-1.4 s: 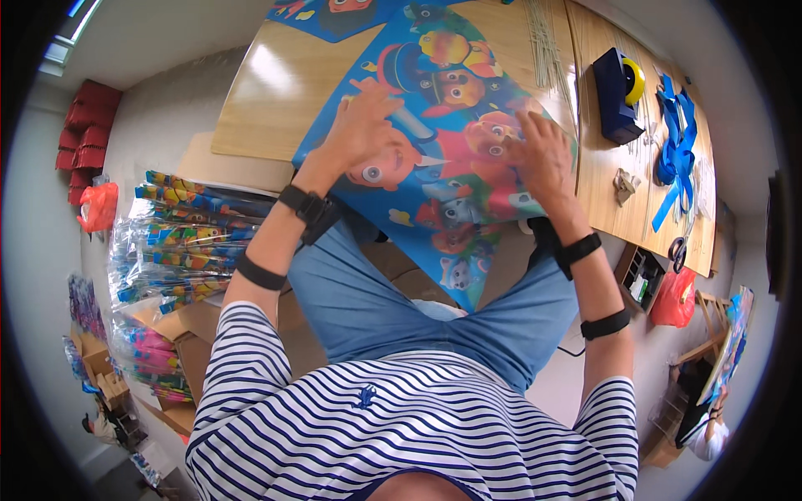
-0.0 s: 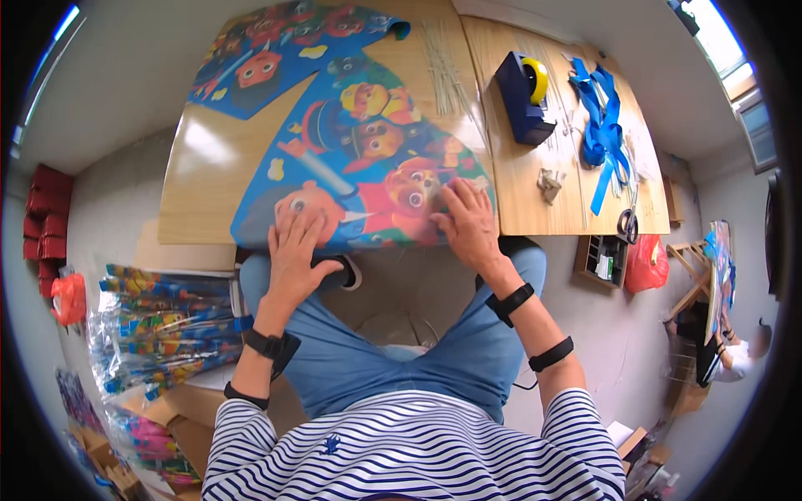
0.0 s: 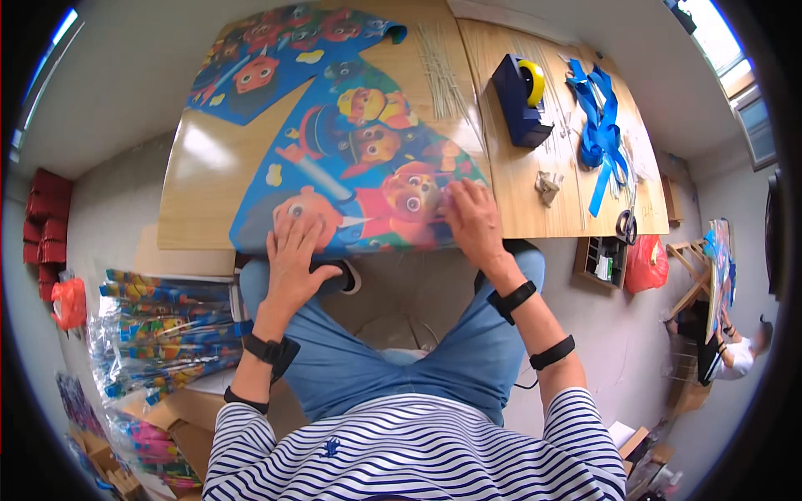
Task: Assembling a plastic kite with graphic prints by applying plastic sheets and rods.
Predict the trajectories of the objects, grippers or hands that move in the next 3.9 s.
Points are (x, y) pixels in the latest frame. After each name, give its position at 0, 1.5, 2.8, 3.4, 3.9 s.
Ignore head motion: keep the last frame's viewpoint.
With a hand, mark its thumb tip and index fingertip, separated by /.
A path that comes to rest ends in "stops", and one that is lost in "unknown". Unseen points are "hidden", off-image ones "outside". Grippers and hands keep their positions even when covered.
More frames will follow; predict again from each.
thin white rod: hidden (479, 108) (345, 213) (357, 215) (357, 197)
left hand: (335, 273)/(319, 222) (334, 262)/(320, 224) (322, 215)/(321, 211) (333, 208)/(334, 204) (338, 199)/(336, 198)
right hand: (445, 211)/(454, 182) (490, 136)/(494, 143) (447, 209)/(450, 207) stops

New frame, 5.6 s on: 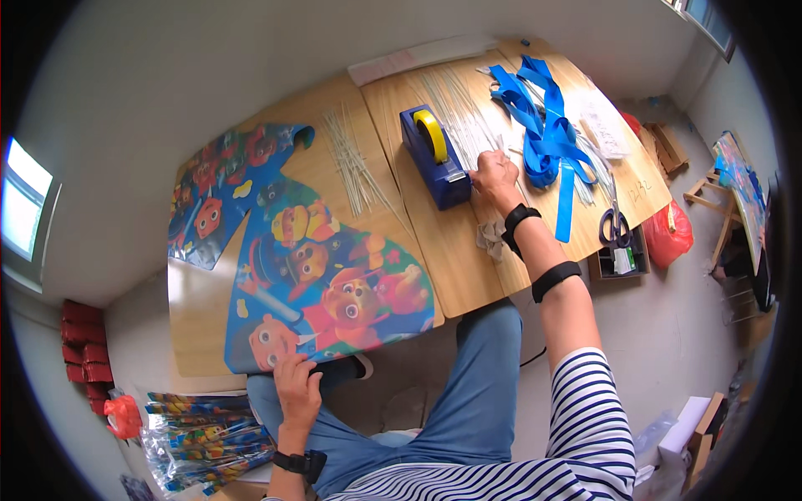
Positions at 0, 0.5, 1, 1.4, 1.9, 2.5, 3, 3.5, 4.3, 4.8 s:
thin white rod: hidden hidden (467, 120) (417, 107) (292, 340) (313, 319) (309, 316) (308, 316) (300, 311) (296, 312)
right hand: (470, 175)/(482, 170) (503, 162)/(504, 160) (481, 165)/(482, 161) (482, 168)/(486, 168) (376, 313)/(369, 313) (395, 264)/(386, 237) (396, 281)/(387, 272) (408, 277)/(401, 272) (412, 279)/(401, 273) (396, 338)/(403, 295)

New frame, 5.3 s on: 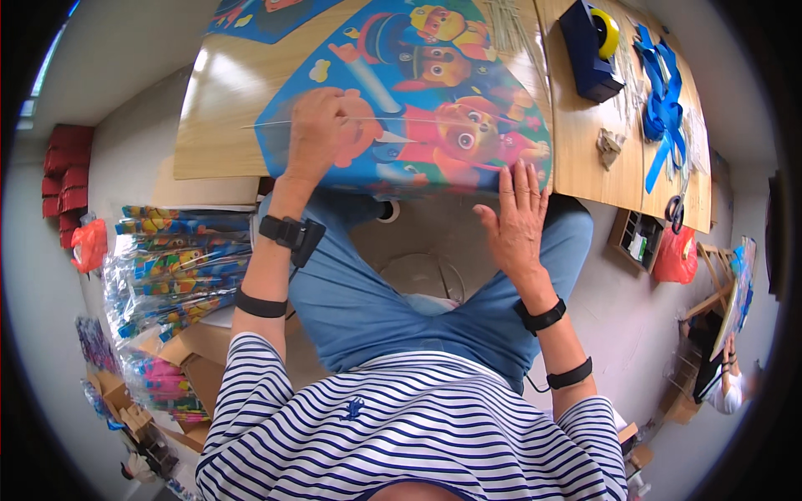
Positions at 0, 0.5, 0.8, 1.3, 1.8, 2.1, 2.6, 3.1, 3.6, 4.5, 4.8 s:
left hand: (343, 118)/(341, 115) (359, 128)/(356, 123) (362, 124)/(362, 122) (367, 125)/(368, 125) (368, 129)/(368, 125) (371, 127)/(370, 124) (368, 131)/(366, 126) (356, 124)/(353, 121) stops

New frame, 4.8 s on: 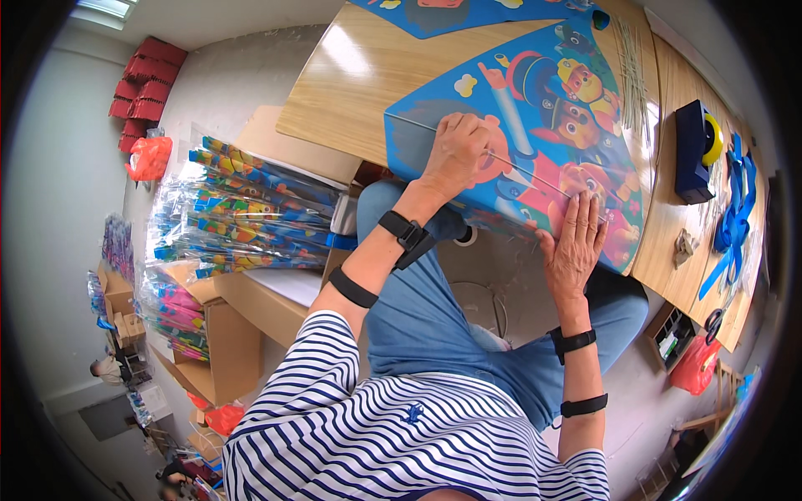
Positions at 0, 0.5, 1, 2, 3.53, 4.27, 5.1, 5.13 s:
thin white rod: (501, 159) (503, 160) (503, 161) (504, 161) (502, 158) (520, 170) stops
left hand: (487, 149)/(485, 148) (484, 149)/(485, 144) (489, 150)/(488, 150) (492, 156)/(494, 148) (486, 152)/(492, 147) (474, 161)/(474, 156) (453, 239)/(452, 235) (452, 239)/(449, 235)

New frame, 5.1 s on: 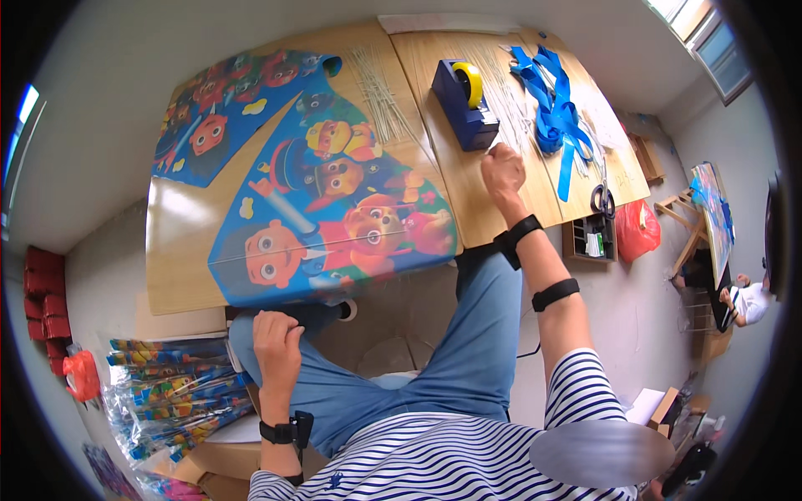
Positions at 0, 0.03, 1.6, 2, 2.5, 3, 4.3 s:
thin white rod: (504, 119) (510, 114) (379, 171) (349, 272) (346, 279) (334, 290) (322, 292)
left hand: (301, 329)/(295, 328) (299, 330)/(294, 329) (360, 272)/(361, 250) (363, 289)/(373, 278) (349, 286)/(354, 288) (337, 295)/(341, 295) (322, 298)/(329, 298)
right hand: (487, 159)/(490, 157) (495, 155)/(497, 154) (491, 281)/(498, 284) (486, 355)/(493, 354) (486, 357)/(490, 354) (503, 190)/(502, 175) (471, 117)/(479, 117)

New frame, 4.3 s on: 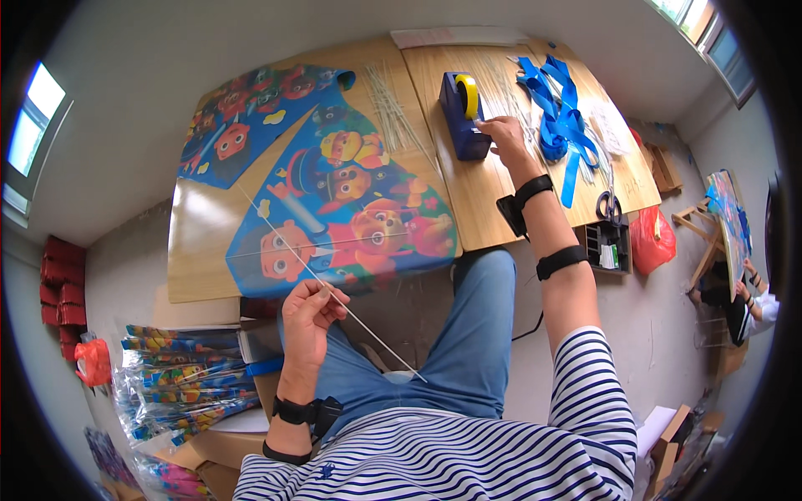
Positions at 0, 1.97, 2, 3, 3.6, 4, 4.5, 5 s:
thin white rod: (323, 284) (497, 254) (498, 255) (456, 178) (450, 167) hidden hidden hidden
strip of clear tape: (476, 121) (532, 285) (532, 284) (511, 270) (501, 266) (501, 260) (517, 271) (446, 295)
left hand: (323, 290)/(329, 290) (495, 253)/(497, 253) (494, 244)/(496, 244) (456, 170)/(457, 173) (456, 144)/(453, 149) (470, 137)/(468, 142) (485, 143)/(479, 136) (273, 228)/(269, 224)
right hand: (473, 127)/(482, 127) (549, 376)/(549, 376) (549, 375)/(548, 376) (547, 382)/(550, 379) (539, 382)/(540, 378) (532, 380)/(534, 377) (538, 380)/(540, 378) (545, 351)/(547, 347)

